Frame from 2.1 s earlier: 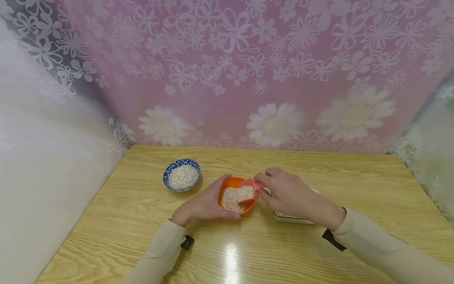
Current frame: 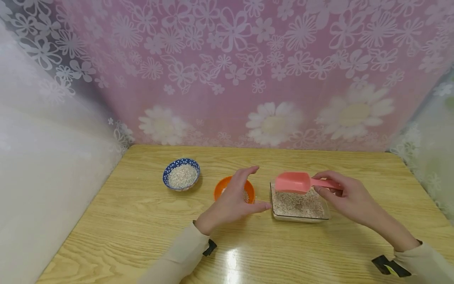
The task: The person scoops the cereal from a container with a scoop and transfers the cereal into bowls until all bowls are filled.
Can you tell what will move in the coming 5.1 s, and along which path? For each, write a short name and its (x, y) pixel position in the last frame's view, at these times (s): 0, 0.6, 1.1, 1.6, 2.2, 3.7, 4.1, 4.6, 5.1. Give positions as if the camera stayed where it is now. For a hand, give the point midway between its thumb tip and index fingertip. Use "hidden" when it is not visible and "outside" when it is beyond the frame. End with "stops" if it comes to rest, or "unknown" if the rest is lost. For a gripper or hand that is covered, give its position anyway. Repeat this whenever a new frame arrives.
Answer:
pink plastic scoop: (304, 183) (321, 185) (322, 188) (319, 189) (307, 194) (312, 191) (318, 187) (316, 185) (300, 179)
left hand: (270, 185) (292, 193) stops
right hand: (317, 185) (334, 186) (336, 189) (326, 188) (317, 194) (326, 193) (333, 190) (330, 187) (315, 181)

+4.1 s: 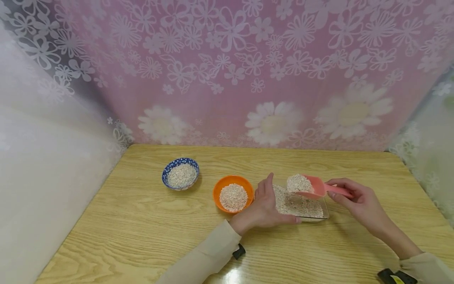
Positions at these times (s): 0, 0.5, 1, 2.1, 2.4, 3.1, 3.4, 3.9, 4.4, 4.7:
pink plastic scoop: (316, 187) (314, 184) (299, 179) (254, 182) (243, 185) (247, 185) (250, 184) (257, 182) (288, 181) (306, 184)
left hand: (290, 193) (283, 182) (254, 178) (237, 191) (237, 191) (237, 191) (237, 191) (237, 192) (251, 185) (265, 187)
right hand: (332, 190) (328, 187) (314, 180) (266, 182) (255, 184) (260, 184) (264, 183) (271, 183) (301, 181) (319, 186)

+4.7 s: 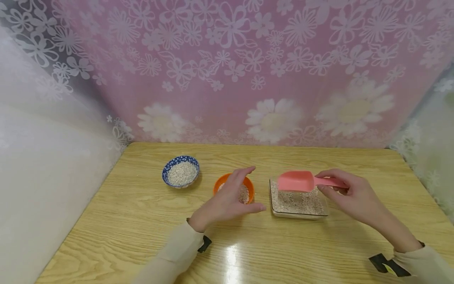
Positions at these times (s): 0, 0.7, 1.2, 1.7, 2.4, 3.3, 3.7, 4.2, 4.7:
pink plastic scoop: (307, 181) (321, 190) (322, 193) (322, 193) (321, 195) (299, 201) (304, 196) (314, 191) (313, 184)
left hand: (265, 185) (289, 191) (296, 194) (292, 192) (293, 192) (292, 191) (292, 191) (291, 186) (261, 180)
right hand: (320, 184) (335, 189) (335, 192) (331, 190) (329, 191) (311, 202) (316, 196) (329, 191) (329, 186)

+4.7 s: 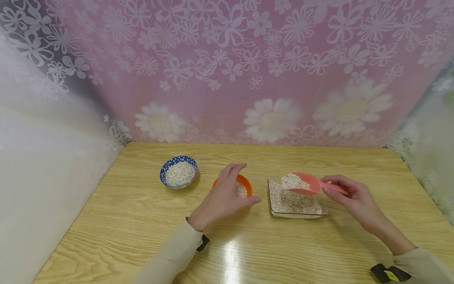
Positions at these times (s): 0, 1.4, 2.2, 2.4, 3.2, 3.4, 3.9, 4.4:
pink plastic scoop: (311, 184) (250, 181) (247, 184) (246, 184) (256, 179) (270, 179) (292, 181) (308, 182)
left hand: (259, 180) (237, 189) (236, 188) (236, 188) (235, 189) (236, 188) (240, 182) (254, 181)
right hand: (327, 186) (261, 180) (260, 183) (259, 183) (271, 180) (283, 179) (305, 182) (320, 183)

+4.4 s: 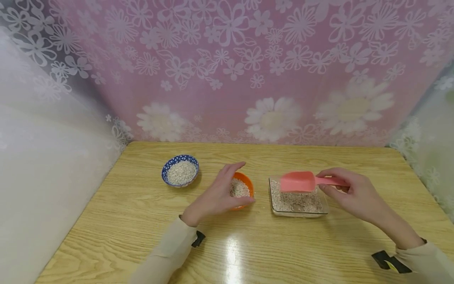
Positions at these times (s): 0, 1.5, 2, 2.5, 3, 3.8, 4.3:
pink plastic scoop: (309, 181) (317, 192) (301, 193) (298, 190) (305, 187) (322, 176) (307, 173)
left hand: (255, 180) (291, 189) (293, 190) (293, 190) (292, 190) (286, 181) (251, 181)
right hand: (322, 182) (328, 188) (311, 192) (311, 192) (318, 188) (337, 180) (321, 176)

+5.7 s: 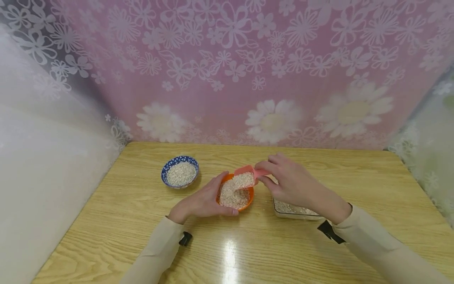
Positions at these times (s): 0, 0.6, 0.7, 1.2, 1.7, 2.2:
pink plastic scoop: (250, 176) (250, 179) (250, 179) (247, 182) (249, 180) (277, 184)
right hand: (261, 176) (262, 179) (262, 179) (261, 182) (263, 181) (291, 184)

